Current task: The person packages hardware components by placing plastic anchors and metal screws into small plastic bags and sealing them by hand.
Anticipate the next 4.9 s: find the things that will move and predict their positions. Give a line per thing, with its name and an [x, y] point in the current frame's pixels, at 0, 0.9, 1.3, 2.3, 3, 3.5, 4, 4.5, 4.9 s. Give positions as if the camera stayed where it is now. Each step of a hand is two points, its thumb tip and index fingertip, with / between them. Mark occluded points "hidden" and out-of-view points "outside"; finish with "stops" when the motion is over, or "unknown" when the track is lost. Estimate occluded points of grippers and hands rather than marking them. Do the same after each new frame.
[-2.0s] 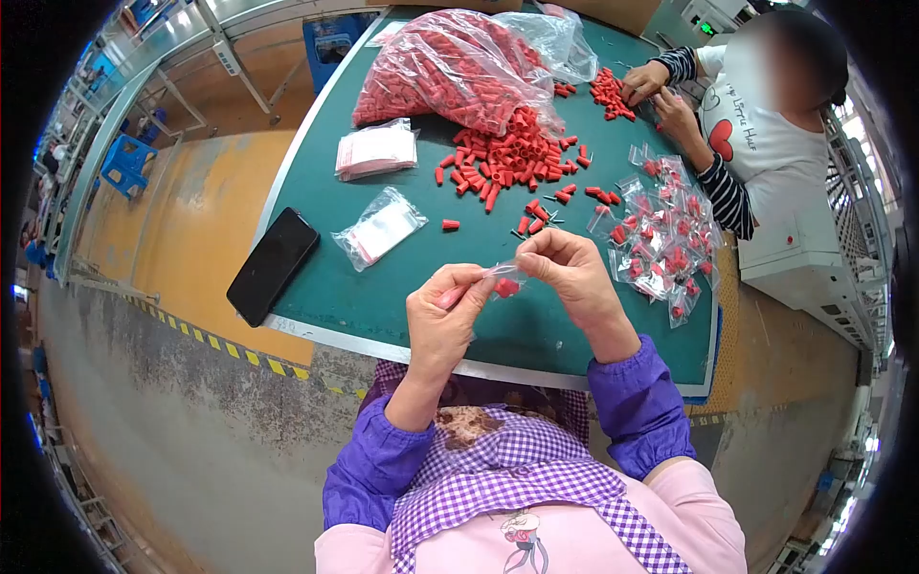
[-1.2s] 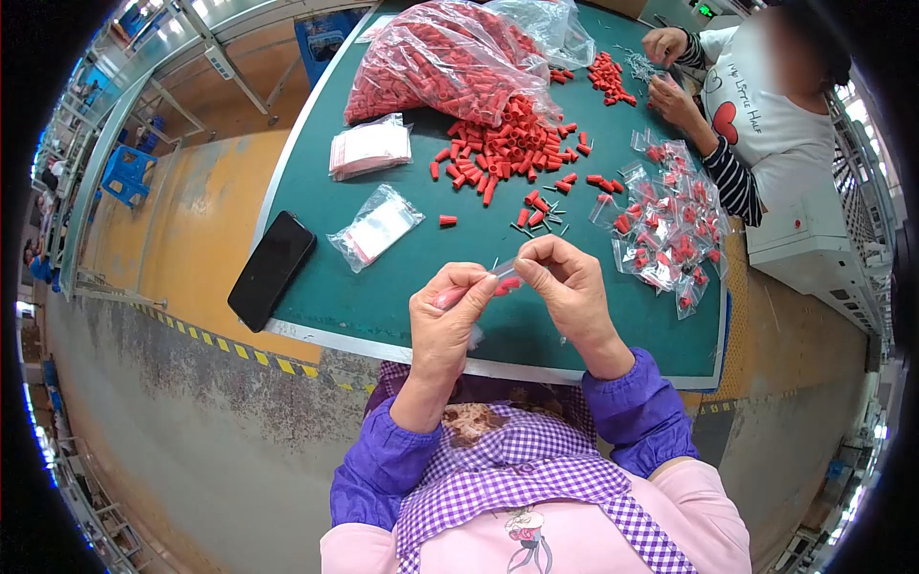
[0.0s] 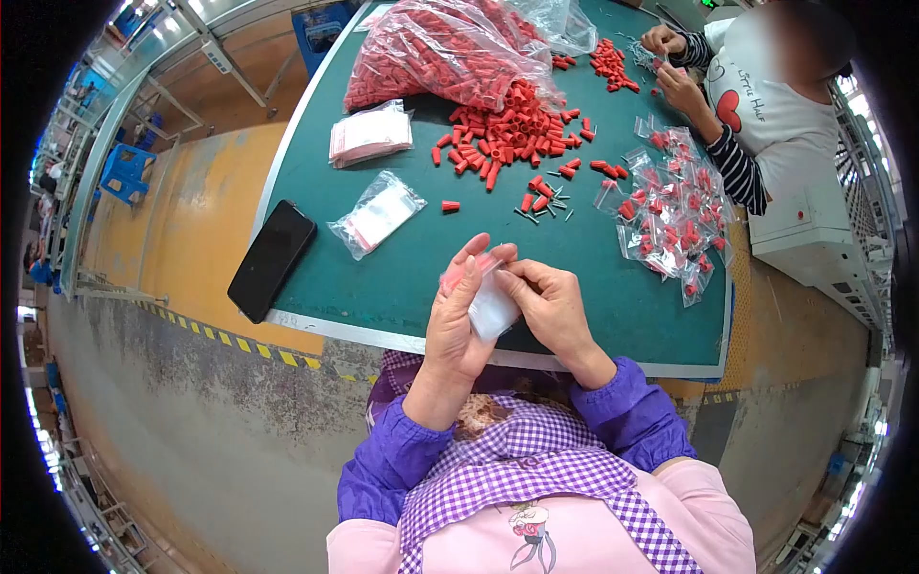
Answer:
stack of empty zip bags: [481, 298] [465, 291] [471, 290] [470, 291] [424, 289] [428, 264] [443, 261] [447, 268] [459, 272]
small clear zip bag: [492, 298] [511, 294] [513, 294] [499, 282] [456, 271] [456, 249] [463, 256] [463, 265] [476, 268]
red plastic anchor: [449, 207] [449, 207] [449, 207] [449, 207] [464, 198] [476, 192] [461, 244] hidden hidden
small metal screws: hidden [561, 204] [555, 201] [502, 272] hidden hidden hidden hidden hidden
left hand: [469, 257]/[480, 238] [500, 272]/[500, 273] [511, 278]/[504, 280] [507, 281]/[497, 262] [464, 273]/[452, 260] [463, 249]/[452, 237] [473, 250]/[463, 233] [481, 264]/[470, 238] [484, 259]/[476, 242]
right hand: [501, 277]/[496, 278] [570, 213]/[573, 209] [563, 207]/[567, 204] [521, 274]/[516, 256] [500, 177]/[488, 164] [477, 209]/[472, 193] [475, 247]/[469, 230] [477, 269]/[462, 249] [492, 271]/[486, 254]

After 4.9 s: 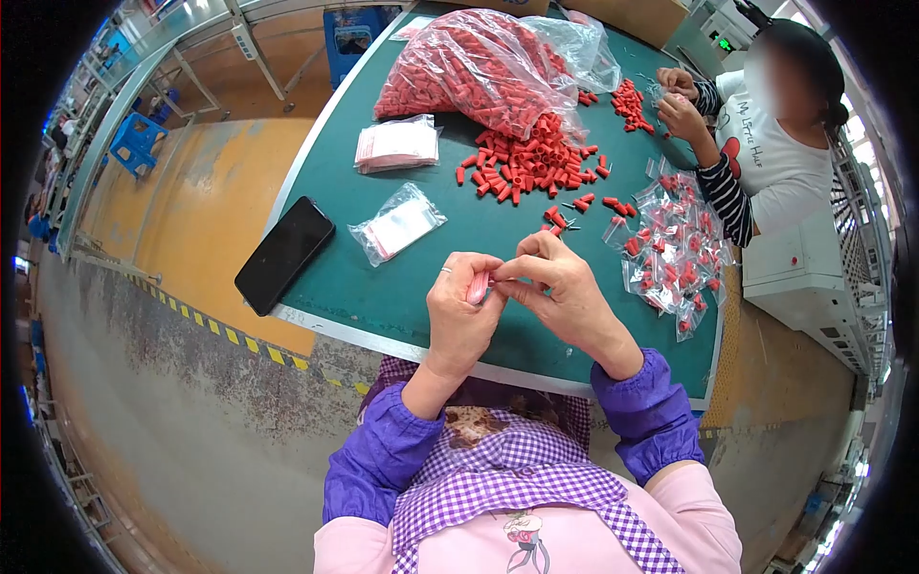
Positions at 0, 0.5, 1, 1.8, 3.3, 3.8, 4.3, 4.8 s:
stack of empty zip bags: [477, 290] [472, 294] [463, 295] [483, 294] [503, 314] [494, 328] [490, 321] [476, 310]
small clear zip bag: [494, 287] [518, 299] [517, 281] [537, 285] hidden hidden hidden hidden
small clear zip bag: hidden hidden hidden hidden [516, 316] [531, 300] [523, 317] [515, 325]
left hand: [502, 279]/[497, 262] [510, 284]/[515, 278] [499, 278]/[503, 272] [522, 285]/[519, 281] [478, 272]/[505, 261] [494, 286]/[501, 273] [517, 290]/[518, 291] [517, 295]/[512, 296]
right hand: [510, 292]/[506, 275] [532, 299]/[528, 292] [525, 296]/[530, 279] [549, 279]/[545, 273] [537, 287]/[534, 289] [550, 287]/[547, 288] [571, 254]/[572, 252] [557, 244]/[563, 238]

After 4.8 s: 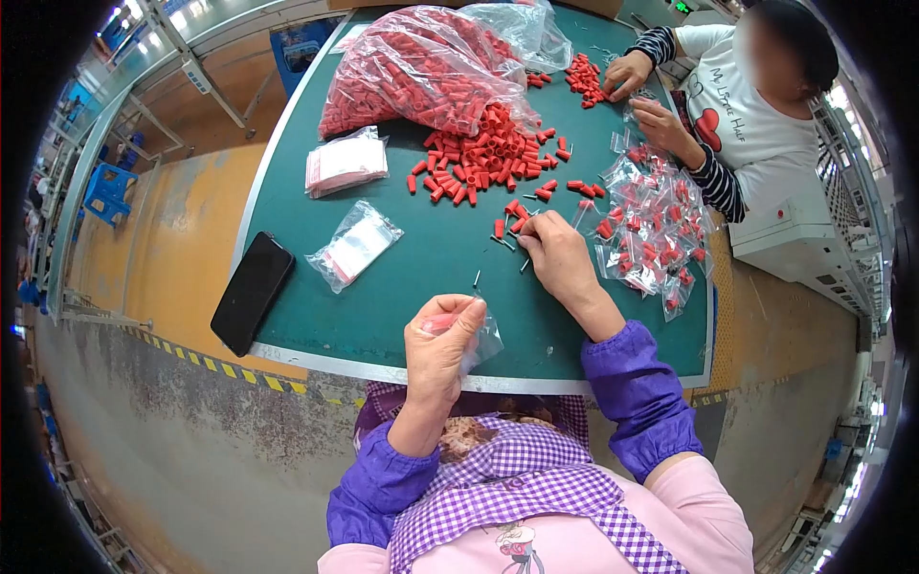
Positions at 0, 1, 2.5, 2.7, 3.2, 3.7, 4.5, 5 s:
stack of empty zip bags: [439, 326] [445, 333] [439, 320] [434, 318] [435, 319] [432, 319] [437, 308] [444, 296]
small clear zip bag: [482, 336] [470, 330] [462, 306] [457, 305] [457, 304] [456, 308] [462, 297] [467, 288]
small metal screws: [514, 235] [502, 251] hidden hidden hidden hidden hidden hidden
small metal screw: hidden hidden [484, 292] [477, 293] [453, 292] hidden hidden hidden
left hand: [479, 305]/[475, 306] [488, 320]/[473, 323] [474, 308]/[457, 298] [467, 307]/[451, 298] [463, 306]/[447, 294] [467, 308]/[450, 298] [478, 299]/[462, 291] [479, 288]/[463, 280]
right hand: [522, 240]/[527, 233] [512, 262]/[516, 255] [496, 287]/[485, 263] [492, 296]/[488, 283] [475, 296]/[467, 285] [471, 300]/[469, 288] [518, 217]/[511, 208] [489, 277]/[490, 263]

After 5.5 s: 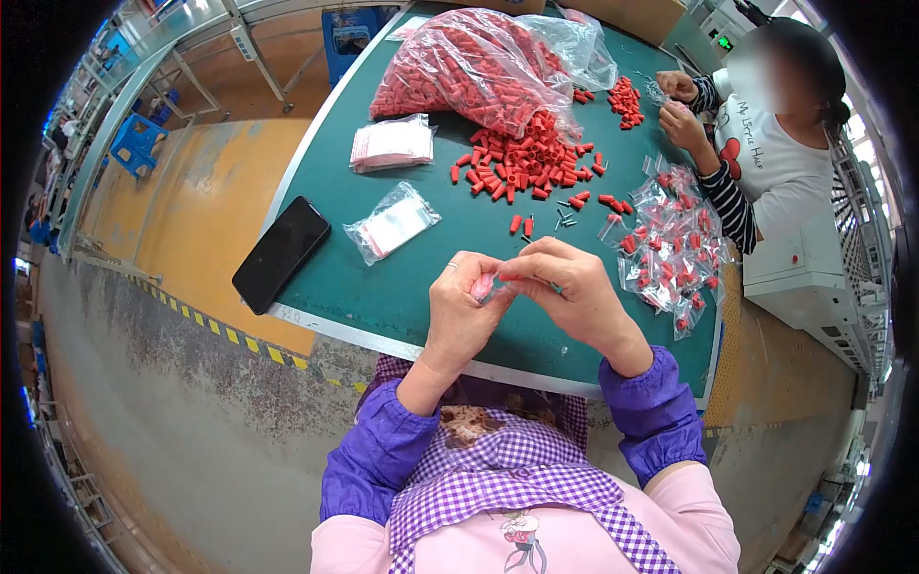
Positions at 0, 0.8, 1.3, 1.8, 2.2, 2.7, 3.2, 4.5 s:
stack of empty zip bags: [480, 288] [463, 289] [466, 288] [455, 295] [469, 301] [467, 305] [478, 307] [501, 312]
small clear zip bag: [497, 286] [487, 279] [481, 285] [502, 292] [520, 292] [523, 296] [530, 297] hidden
left hand: [513, 284]/[501, 269] [500, 284]/[484, 270] [496, 284]/[484, 269] [496, 277]/[492, 278] [503, 282]/[501, 281] [506, 285]/[505, 283] [517, 297]/[514, 293] [485, 273]/[502, 252]
right hand: [517, 285]/[508, 259] [519, 228]/[519, 218] [497, 296]/[498, 281] [530, 280]/[525, 275] [534, 281]/[533, 279] [542, 282]/[540, 280] [540, 289]/[542, 292] [541, 300]/[543, 303]

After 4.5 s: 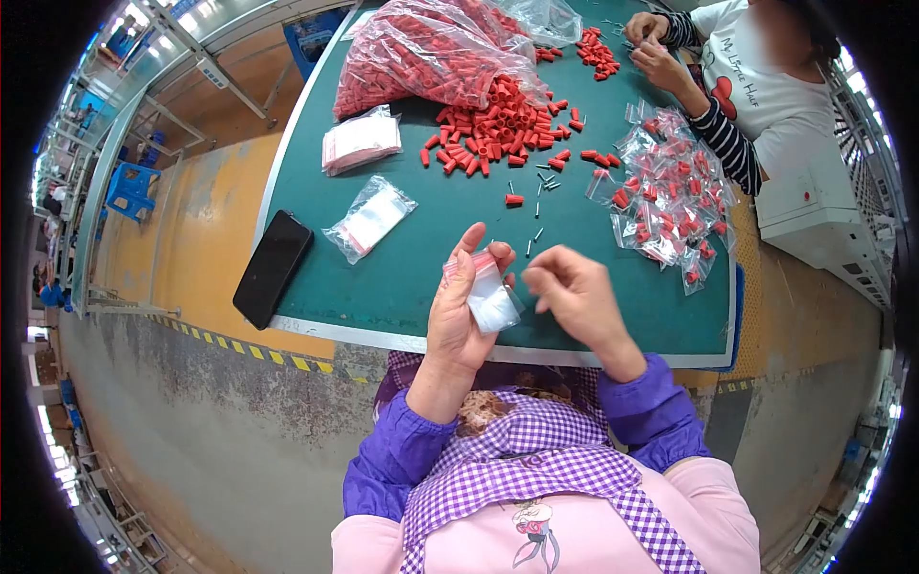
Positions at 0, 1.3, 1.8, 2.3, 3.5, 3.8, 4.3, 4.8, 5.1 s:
stack of empty zip bags: [484, 291] [461, 299] [449, 301] [453, 302] [461, 294] [448, 291] [438, 272] [446, 279] [451, 285]
small clear zip bag: [495, 297] [505, 300] [498, 300] [498, 300] [483, 278] [471, 272] [460, 259] [461, 276] [462, 281]
red plastic anchors: hidden hidden hidden hidden hidden [471, 169] [464, 221] [453, 270] hidden
small metal screws: [550, 184] [550, 184] [547, 190] [539, 226] hidden hidden hidden hidden hidden
left hand: [460, 253]/[477, 229] [488, 279]/[492, 271] [493, 278]/[491, 280] [492, 286]/[489, 283] [495, 281]/[482, 266] [482, 276]/[470, 261] [466, 256]/[454, 242] [475, 267]/[461, 247] [476, 272]/[467, 247]
right hand: [523, 272]/[529, 275] [563, 190]/[559, 173] [556, 192]/[559, 187] [544, 235]/[541, 229] [502, 175]/[502, 163] [475, 169]/[472, 148] [464, 222]/[464, 210] [477, 261]/[467, 252] [470, 271]/[462, 258]

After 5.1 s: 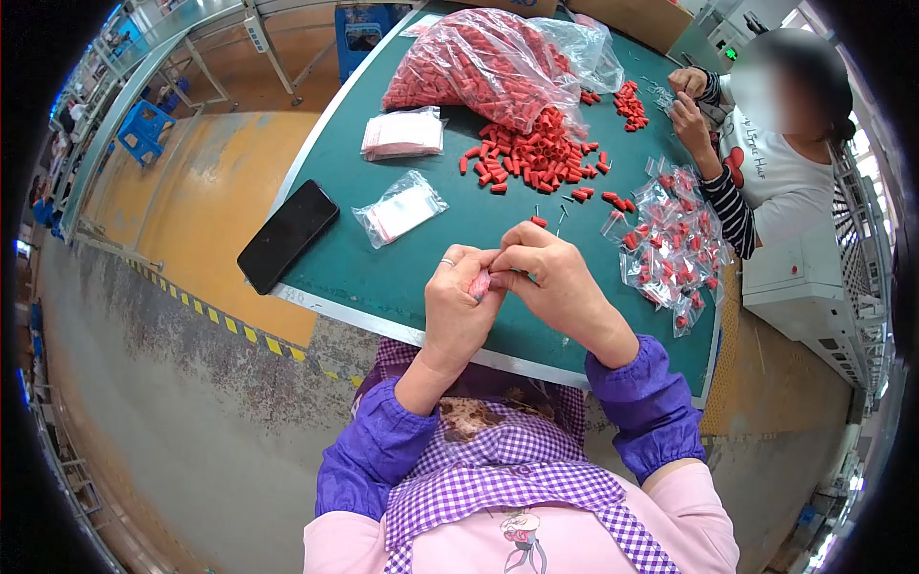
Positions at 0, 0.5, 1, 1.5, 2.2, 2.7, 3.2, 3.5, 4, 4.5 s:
stack of empty zip bags: [478, 286] [465, 276] [455, 279] [464, 281] [490, 290] [477, 309] [462, 309] [452, 310] [441, 319] [440, 322]
small clear zip bag: [491, 283] [505, 286] [510, 271] [514, 287] hidden hidden hidden hidden hidden hidden
small clear zip bag: hidden hidden hidden hidden hidden [515, 299] [509, 312] [493, 313] [482, 319] [482, 330]
small metal screw: [557, 255] [557, 255] [557, 255] [557, 255] [557, 255] [557, 255] [557, 255] [557, 255] [545, 272] [512, 269]
small metal screw: [545, 267] [545, 267] [545, 267] [545, 267] [545, 267] [545, 267] [545, 267] [545, 267] [542, 274] [513, 271]
left hand: [503, 277]/[501, 252] [500, 259]/[500, 232] [488, 259]/[486, 257] [508, 269]/[500, 265] [480, 254]/[495, 240] [464, 270]/[484, 262] [490, 291]/[495, 289] [486, 297]/[489, 292] [484, 304]/[481, 308] [483, 312]/[480, 307]
right hand: [502, 274]/[498, 261] [514, 254]/[506, 256] [521, 246]/[517, 253] [518, 266]/[515, 266] [549, 283]/[548, 279] [529, 283]/[523, 285] [574, 266]/[570, 256] [568, 265]/[566, 251] [560, 278]/[552, 268] [531, 276]/[520, 264]

